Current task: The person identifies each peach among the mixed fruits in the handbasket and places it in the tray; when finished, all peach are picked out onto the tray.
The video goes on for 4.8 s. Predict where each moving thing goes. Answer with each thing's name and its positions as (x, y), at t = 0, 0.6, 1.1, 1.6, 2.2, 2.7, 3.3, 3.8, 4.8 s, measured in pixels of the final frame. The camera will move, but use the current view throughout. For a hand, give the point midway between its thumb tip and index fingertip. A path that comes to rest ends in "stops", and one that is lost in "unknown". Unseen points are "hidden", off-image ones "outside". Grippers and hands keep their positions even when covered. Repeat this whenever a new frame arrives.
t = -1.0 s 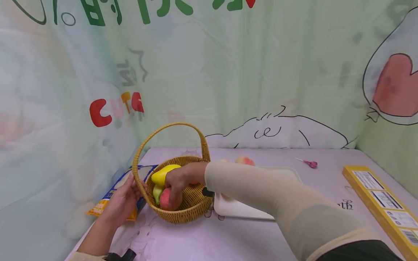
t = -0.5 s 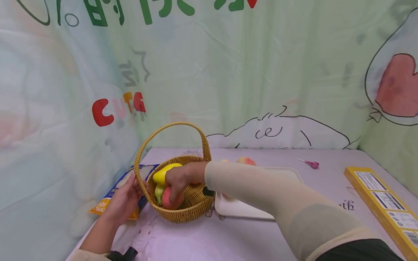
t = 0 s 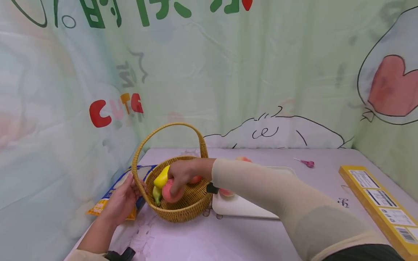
pink peach: (172, 191) (180, 183) (186, 182) (195, 176) (208, 169) (221, 165) (235, 165) (247, 168) (249, 182)
right hand: (183, 190) (189, 181) (194, 180) (204, 175) (218, 169) (231, 165) (244, 165) (256, 167) (258, 182)

